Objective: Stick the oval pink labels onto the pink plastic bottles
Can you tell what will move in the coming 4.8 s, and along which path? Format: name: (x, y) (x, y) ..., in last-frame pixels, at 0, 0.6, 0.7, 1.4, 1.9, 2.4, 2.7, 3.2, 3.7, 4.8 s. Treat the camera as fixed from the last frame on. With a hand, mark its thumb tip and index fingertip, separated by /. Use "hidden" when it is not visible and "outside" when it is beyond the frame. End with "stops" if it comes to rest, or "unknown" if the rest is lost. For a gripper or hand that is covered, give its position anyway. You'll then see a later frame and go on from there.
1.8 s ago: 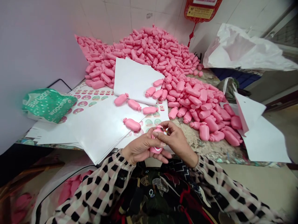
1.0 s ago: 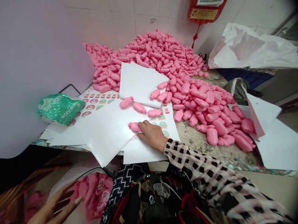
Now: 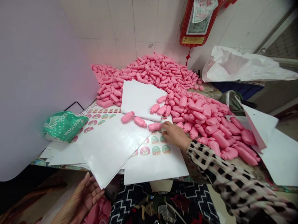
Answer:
pink plastic bottle: (155, 127) (153, 127) (153, 125) (159, 117) (153, 119) (180, 131) stops
stack of white label sheets: (113, 146) (113, 145) (114, 144) (132, 145) (133, 146) (137, 145) (140, 144) (134, 137) (132, 137) (134, 144)
partly used sheet of round stickers: (156, 152) (156, 152) (156, 152) (156, 152) (156, 152) (156, 152) (156, 152) (152, 157) (151, 156) (151, 166)
left hand: (98, 177)/(100, 178) (108, 168)/(107, 162) (110, 166)/(109, 160) (148, 166)/(143, 158) (148, 174)/(150, 174) (143, 172)/(146, 171) (144, 163)/(150, 167) (141, 186)/(144, 173) (143, 184)/(146, 170) (122, 169)/(118, 166)
right hand: (166, 133)/(161, 128) (154, 130)/(154, 125) (155, 129)/(155, 124) (159, 121)/(161, 117) (157, 124)/(157, 119) (181, 140)/(178, 133) (169, 167)/(161, 155) (157, 140)/(164, 145) (156, 137)/(164, 142) (158, 157)/(154, 150)

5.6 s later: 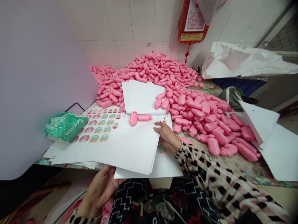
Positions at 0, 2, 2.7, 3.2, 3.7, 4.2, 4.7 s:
pink plastic bottle: (134, 118) (134, 118) (134, 118) (138, 128) (184, 129) hidden hidden
pink plastic bottle: (158, 103) (158, 103) (158, 103) (158, 103) (158, 103) (160, 102) (164, 102)
stack of white label sheets: (133, 142) (144, 148) (144, 149) (149, 146) stops
right hand: (154, 130)/(156, 125) (162, 131)/(162, 126) (148, 123)/(141, 118) (143, 127)/(141, 126) (185, 133)/(184, 130) (197, 142)/(193, 132) (199, 151)/(191, 141)

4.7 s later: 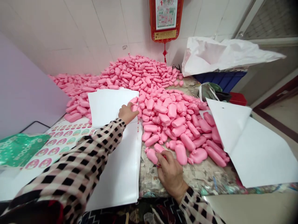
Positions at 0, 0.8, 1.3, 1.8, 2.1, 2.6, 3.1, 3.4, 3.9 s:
white backing sheet: hidden hidden hidden (109, 162) (109, 162) (109, 162) (100, 165) (92, 142) (110, 107)
small metal tweezers: hidden (167, 158) (159, 165) hidden hidden hidden hidden hidden (111, 70)
left hand: (139, 113)/(134, 107) (125, 185)/(131, 166) (95, 223)/(105, 201) (97, 214)/(104, 194) (96, 214)/(103, 191) (97, 216)/(104, 187) (90, 203)/(102, 193) (61, 178)/(67, 167) (117, 126)/(119, 116)
right hand: (163, 164)/(155, 153) (168, 159)/(166, 153) (157, 169)/(155, 160) (122, 192)/(125, 186) (116, 188)/(120, 186) (116, 187)/(119, 188) (113, 179)/(118, 177) (109, 137)/(109, 140) (110, 70)/(117, 71)

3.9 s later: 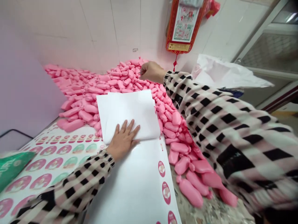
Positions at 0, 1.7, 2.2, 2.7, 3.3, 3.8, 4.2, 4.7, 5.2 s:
pink plastic bottle: hidden hidden hidden hidden (198, 220) outside outside hidden hidden
small metal tweezers: (141, 73) (146, 101) (145, 100) (168, 83) (207, 195) (197, 198) (192, 199) (168, 163) (168, 163)
left hand: (138, 140)/(140, 127) (140, 137)/(137, 125) (139, 136)/(137, 124) (138, 135)/(137, 125) (156, 158)/(157, 149) outside outside (162, 180)/(161, 176) (163, 176)/(157, 170)
right hand: (142, 72)/(146, 75) (147, 109)/(145, 106) (146, 105)/(144, 104) (167, 89)/(164, 86) (191, 200)/(185, 187) outside/(192, 198) (192, 206)/(184, 196) (170, 165)/(169, 162) (170, 164)/(169, 163)

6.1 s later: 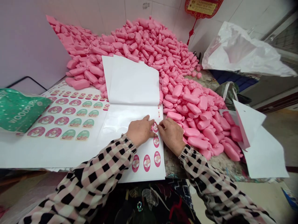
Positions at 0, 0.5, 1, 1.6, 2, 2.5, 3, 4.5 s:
pink plastic bottle: (176, 144) (176, 144) (176, 144) (176, 144) (176, 144) (176, 144) (174, 146) (152, 158)
pink plastic bottle: hidden (147, 126) (142, 139) (142, 141) (141, 147) (137, 174) hidden hidden
oval pink label: (155, 127) (160, 122) (145, 139) (145, 140) (144, 143) (139, 172) hidden hidden
small metal tweezers: (160, 126) (166, 123) (152, 140) (150, 141) (155, 144) (151, 157) (175, 153) (163, 139)
left hand: (156, 135)/(155, 123) (155, 131)/(151, 120) (135, 119)/(152, 125) (131, 120)/(152, 127) (151, 153)/(150, 137) (145, 195)/(144, 163) outside/(53, 214) (156, 163)/(158, 148)
right hand: (160, 125)/(161, 127) (166, 122)/(166, 124) (151, 139)/(154, 142) (149, 141)/(152, 144) (152, 142)/(154, 143) (143, 159)/(149, 159) (175, 153)/(175, 143) (164, 140)/(163, 141)

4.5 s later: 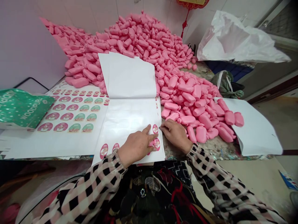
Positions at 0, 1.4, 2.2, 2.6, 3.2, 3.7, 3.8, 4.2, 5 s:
pink plastic bottle: (152, 143) (152, 145) (138, 139) (139, 139) (142, 144) (121, 172) hidden hidden hidden
pink plastic bottle: hidden hidden hidden hidden hidden hidden hidden (177, 128) (146, 156)
oval pink label: (156, 129) (159, 124) (141, 139) (141, 138) (144, 142) (120, 173) hidden hidden hidden
small metal tweezers: (162, 127) (165, 123) (148, 137) (148, 137) (155, 133) (143, 155) (156, 144) (179, 134) (153, 170)
left hand: (155, 147)/(157, 135) (155, 150)/(161, 137) (130, 123)/(145, 128) (130, 123)/(146, 128) (147, 154)/(149, 133) (122, 187)/(128, 159) unknown
right hand: (162, 127)/(161, 129) (164, 123)/(165, 126) (145, 138)/(149, 140) (146, 138)/(149, 140) (149, 135)/(155, 132) (137, 158)/(142, 156) (154, 147)/(154, 144) (178, 134)/(179, 125) (154, 169)/(147, 153)

